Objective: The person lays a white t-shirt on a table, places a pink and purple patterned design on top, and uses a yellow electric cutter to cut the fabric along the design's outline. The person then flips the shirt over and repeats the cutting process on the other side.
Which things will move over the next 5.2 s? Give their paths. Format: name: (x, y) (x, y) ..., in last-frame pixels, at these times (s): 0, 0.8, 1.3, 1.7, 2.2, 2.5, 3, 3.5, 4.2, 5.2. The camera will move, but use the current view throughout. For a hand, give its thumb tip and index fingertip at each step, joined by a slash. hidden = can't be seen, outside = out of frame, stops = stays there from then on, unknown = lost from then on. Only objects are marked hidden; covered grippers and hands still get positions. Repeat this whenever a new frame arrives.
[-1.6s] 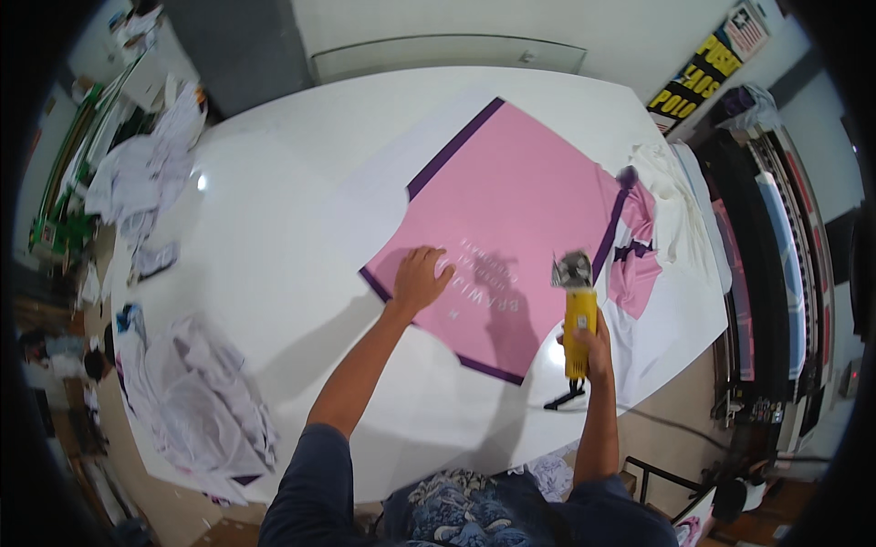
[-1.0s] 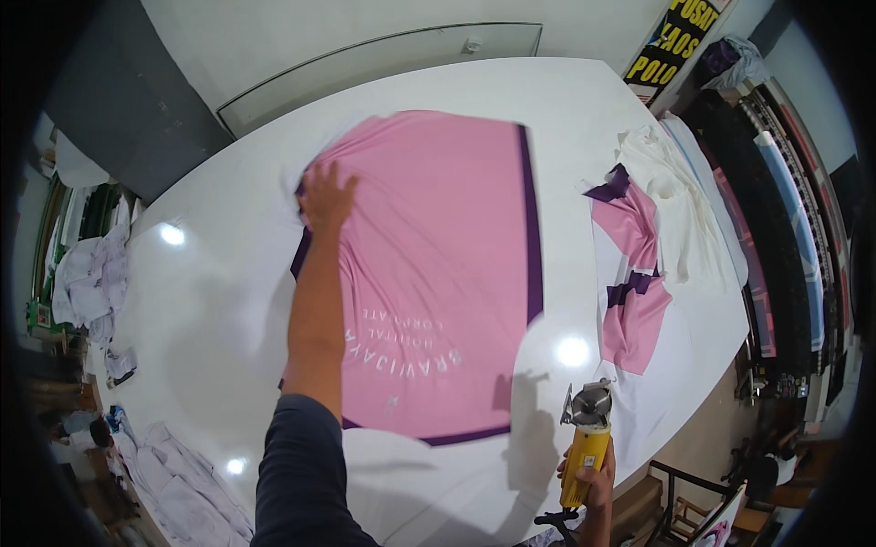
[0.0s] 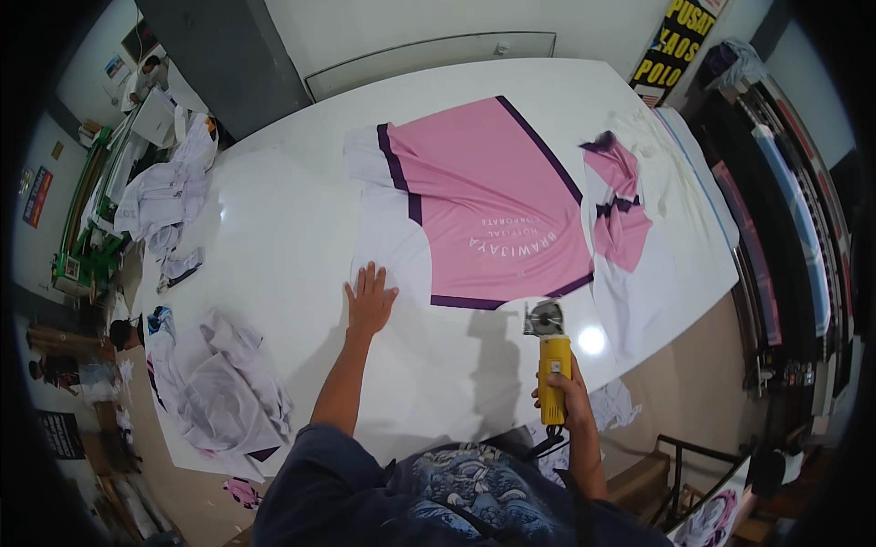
pink and purple printed shirt panel: (486, 205) (470, 239) stops
yellow electric fabric cutter: (553, 364) (513, 415) (507, 415) (506, 422) (498, 414) (496, 404) (491, 383) (480, 355) (463, 334) (429, 321)
white fabric offcut: (383, 239) (399, 336) stops
left hand: (397, 293)/(382, 270) (423, 400)/(400, 368) (388, 330)/(367, 306) (402, 365)/(386, 338) (446, 409)/(449, 384) (447, 409)/(449, 385) (449, 412)/(450, 388) (451, 414)/(452, 390) (453, 417)/(454, 394) (442, 403)/(436, 378)
right hand: (550, 381)/(552, 354) (515, 449)/(526, 411) (511, 445)/(523, 406) (509, 454)/(522, 415) (503, 442)/(512, 403) (500, 433)/(510, 393) (498, 414)/(504, 371) (493, 384)/(491, 339) (484, 360)/(471, 317) (453, 344)/(427, 304)

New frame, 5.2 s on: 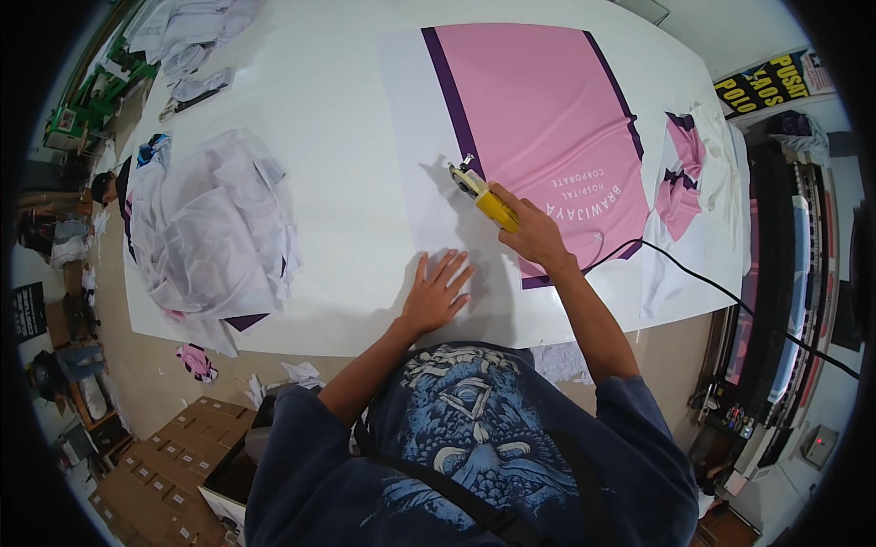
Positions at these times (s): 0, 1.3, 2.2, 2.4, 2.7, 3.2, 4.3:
yellow electric fabric cutter: (490, 202) (495, 234) (478, 170) (471, 150) (461, 121) (448, 78) (513, 66)
white fabric offcut: (438, 212) (438, 212) (438, 212) (438, 212) (438, 212) (438, 212) (450, 260)
left hand: (467, 296)/(470, 267) (444, 250)/(432, 217) unknown
right hand: (507, 234)/(495, 183) (499, 271)/(513, 220) (488, 213)/(499, 160) (482, 191)/(491, 137) (472, 160)/(482, 110) (458, 114)/(469, 70) (509, 73)/(524, 64)

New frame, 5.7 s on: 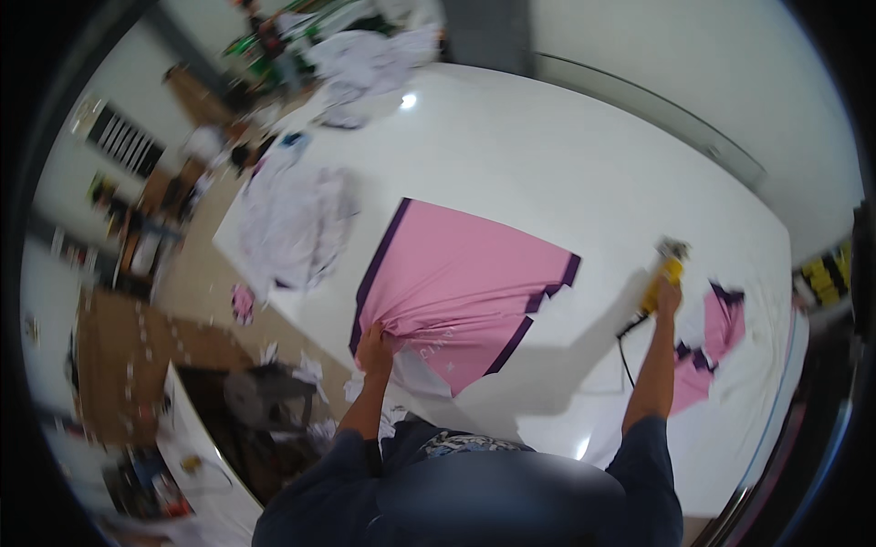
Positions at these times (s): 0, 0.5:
pink and purple printed shirt panel: (458, 287) (346, 344)
left hand: (387, 332)/(384, 326) (266, 333)/(269, 329)
right hand: (661, 274)/(668, 275) (599, 302)/(616, 287)

